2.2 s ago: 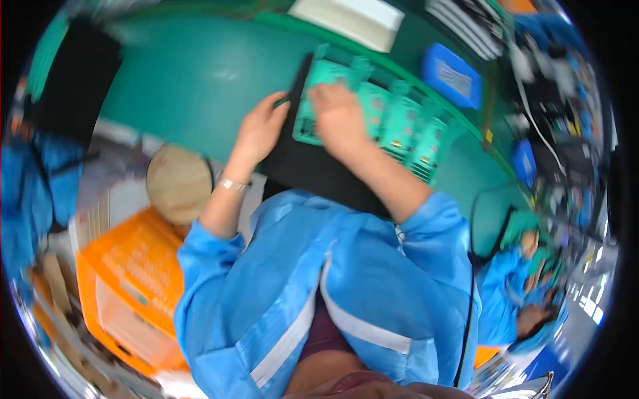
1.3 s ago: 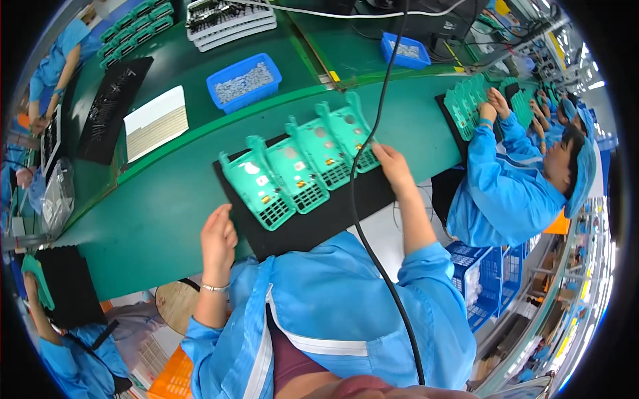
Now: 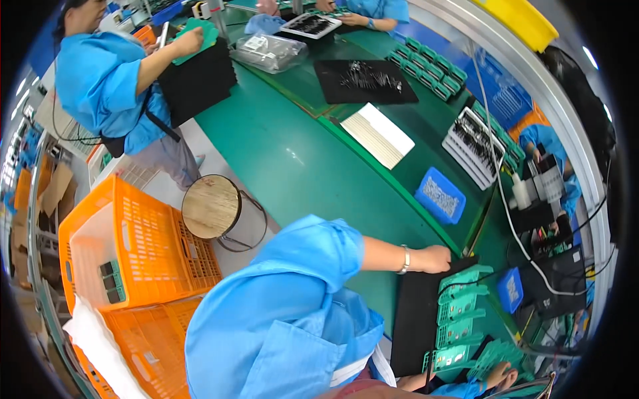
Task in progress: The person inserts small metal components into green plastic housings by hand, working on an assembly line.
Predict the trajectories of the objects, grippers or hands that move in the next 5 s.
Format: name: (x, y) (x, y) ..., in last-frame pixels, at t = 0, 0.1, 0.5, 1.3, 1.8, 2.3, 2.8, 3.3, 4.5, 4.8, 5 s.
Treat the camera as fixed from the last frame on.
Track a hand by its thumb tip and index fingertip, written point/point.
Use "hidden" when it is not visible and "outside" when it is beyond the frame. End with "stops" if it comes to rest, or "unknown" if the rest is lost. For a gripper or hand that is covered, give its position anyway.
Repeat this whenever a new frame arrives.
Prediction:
black foam mat with four green housings: (439, 319) (446, 322) (448, 318) (448, 288) stops
black foam mat with four green housings: (195, 48) (195, 48) (195, 48) (195, 48) (195, 48) (195, 48) (291, 143) (347, 219) (368, 229) stops
left hand: (447, 268)/(444, 266) (462, 267)/(460, 266) (450, 255)/(451, 260) (353, 207)/(360, 207) (354, 204)/(362, 208) (361, 223)/(364, 227) (325, 197)/(328, 199) (341, 194)/(347, 194) (366, 209)/(371, 210) (370, 221)/(372, 224) (365, 222)/(372, 224)
right hand: (439, 357)/(444, 352) (432, 364)/(435, 361) (436, 369)/(438, 373) (365, 237)/(364, 233) (364, 228)/(364, 223) (346, 202)/(345, 187) (332, 174)/(334, 173) (412, 256)/(419, 243) (377, 215)/(377, 216) (380, 227)/(381, 228) (392, 231)/(394, 239)

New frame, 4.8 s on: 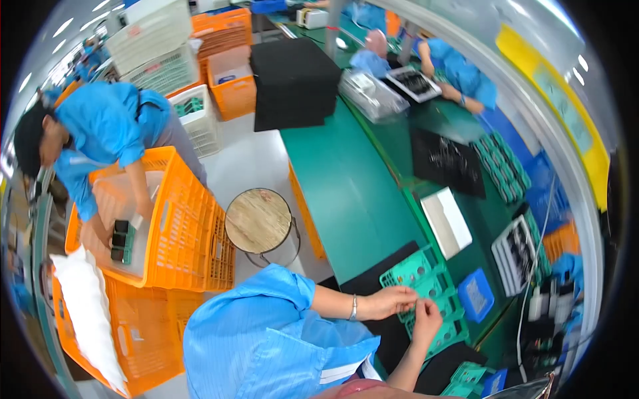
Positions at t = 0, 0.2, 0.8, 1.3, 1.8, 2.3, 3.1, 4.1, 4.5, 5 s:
left hand: (414, 294)/(415, 296) (411, 294)/(416, 297) (407, 292)/(409, 294) (409, 291)/(412, 292) (413, 287)/(416, 289) (413, 288)/(412, 293) (405, 281)/(410, 284) (403, 272)/(405, 273) stops
right hand: (420, 301)/(420, 301) (429, 306)/(427, 312) (439, 324)/(436, 326) (436, 326)/(437, 325) (436, 328)/(441, 319) (416, 302)/(415, 301) (432, 303)/(431, 305) (427, 304)/(426, 305) (421, 314)/(427, 302) (415, 292)/(415, 290)

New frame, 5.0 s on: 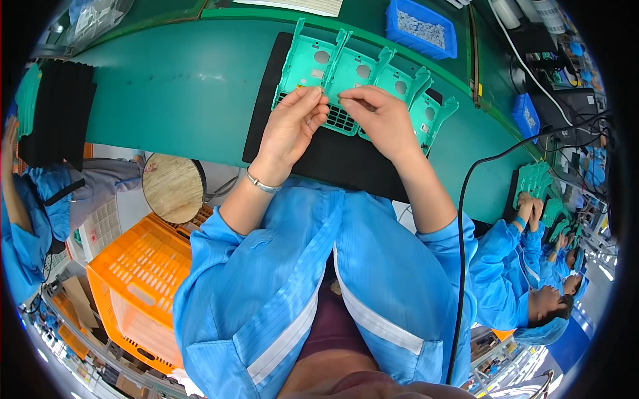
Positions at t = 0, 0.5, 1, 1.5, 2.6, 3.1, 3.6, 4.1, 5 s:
black foam mat with four green housings: (347, 112) (347, 112) (347, 112) (347, 112) (347, 112) (347, 112) (347, 112) (356, 119) (475, 143)
left hand: (311, 93)/(319, 90) (316, 98)/(325, 96) (280, 88)/(287, 84) (280, 86)/(285, 82) (261, 83)/(275, 79) (247, 87)/(262, 83) (250, 85)/(264, 81) (265, 101)/(255, 88) (453, 78)/(456, 78)
right hand: (348, 103)/(347, 97) (346, 92)/(347, 94) (344, 78)/(345, 77) (341, 78)/(348, 79) (304, 69)/(305, 72) (303, 67)/(309, 71) (313, 86)/(301, 70) (451, 143)/(453, 134) (486, 201)/(485, 194)

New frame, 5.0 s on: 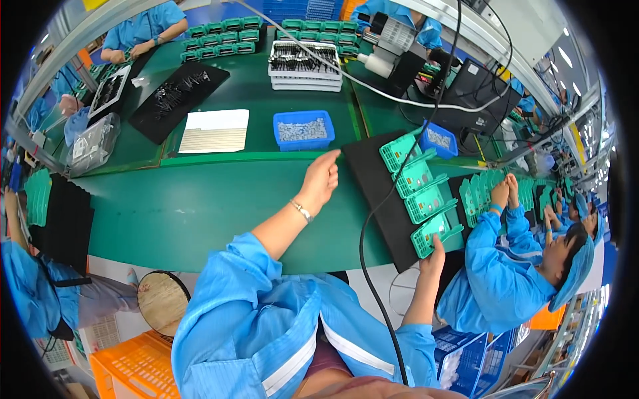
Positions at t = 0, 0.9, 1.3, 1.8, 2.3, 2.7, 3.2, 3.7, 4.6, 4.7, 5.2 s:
handful of small grey components: hidden hidden hidden hidden (313, 127) (291, 151) (255, 202) (239, 208) hidden hidden hidden
left hand: (334, 156)/(340, 154) (244, 208)/(251, 204) (249, 205)/(256, 200) (253, 180)/(259, 175) (248, 179)/(254, 175) (248, 171)/(257, 169) (246, 189)/(261, 185) (232, 196)/(241, 190) (268, 196)/(278, 192) (267, 197)/(278, 193) (265, 199)/(273, 195)
right hand: (436, 236)/(434, 231) (304, 138)/(303, 131) (306, 133)/(311, 131) (313, 129)/(313, 124) (313, 130)/(314, 127) (289, 146)/(287, 146) (254, 209)/(249, 205) (261, 229)/(255, 216) (263, 226)/(260, 215) (266, 225)/(263, 212) (272, 224)/(266, 214)

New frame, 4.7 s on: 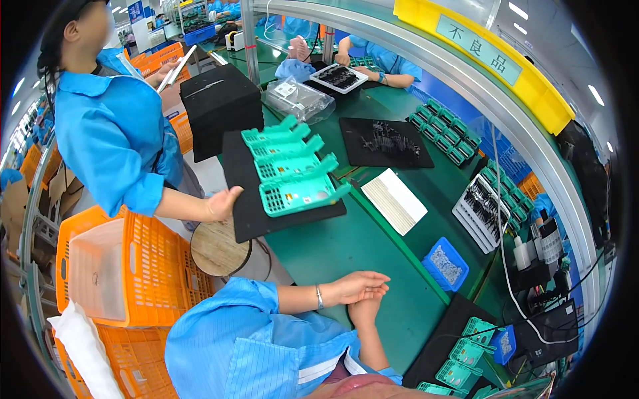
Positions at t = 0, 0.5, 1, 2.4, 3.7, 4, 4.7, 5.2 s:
black foam mat with four green housings: (283, 177) (283, 177) (309, 220) (350, 276) stops
handful of small grey components: hidden hidden hidden (332, 258) (355, 284) (348, 282) (343, 274) (340, 272)
left hand: (381, 277)/(388, 282) (377, 277)/(385, 280) (281, 162)/(282, 159) (343, 243)/(353, 248) (360, 279)/(370, 282) (354, 276)/(363, 280) (351, 268)/(356, 270) (348, 265)/(352, 266)
right hand: (355, 290)/(364, 281) (360, 294)/(364, 284) (345, 281)/(349, 268) (380, 299)/(385, 292) (395, 285)/(397, 288) stops

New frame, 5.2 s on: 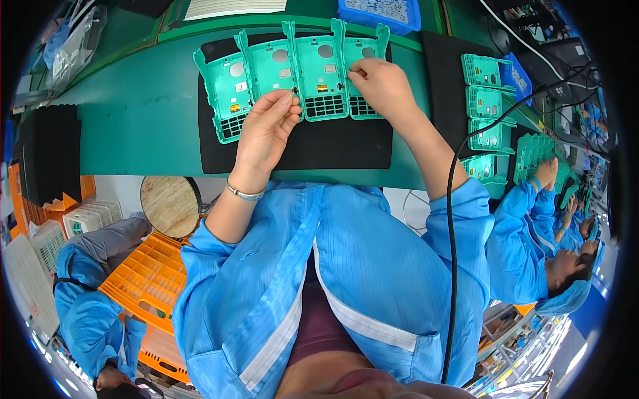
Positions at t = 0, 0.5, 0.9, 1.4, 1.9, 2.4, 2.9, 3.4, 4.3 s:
handful of small grey components: (283, 114) (282, 112) (282, 110) (283, 113) (291, 115) (294, 112) (289, 118) (262, 122) (266, 107)
left hand: (282, 98)/(288, 94) (282, 98)/(289, 92) (279, 97)/(288, 92) (280, 99)/(290, 93) (291, 98)/(298, 93) (294, 97)/(301, 94) (291, 100)/(301, 93) (258, 107)/(269, 96) (242, 95)/(271, 85)
right hand: (356, 73)/(357, 73) (364, 68)/(365, 67) (357, 65)/(360, 63) (358, 71)/(365, 78) (370, 77)/(364, 68) (350, 90)/(347, 79) (324, 74)/(327, 73) (324, 70)/(324, 69) (294, 102)/(288, 95)

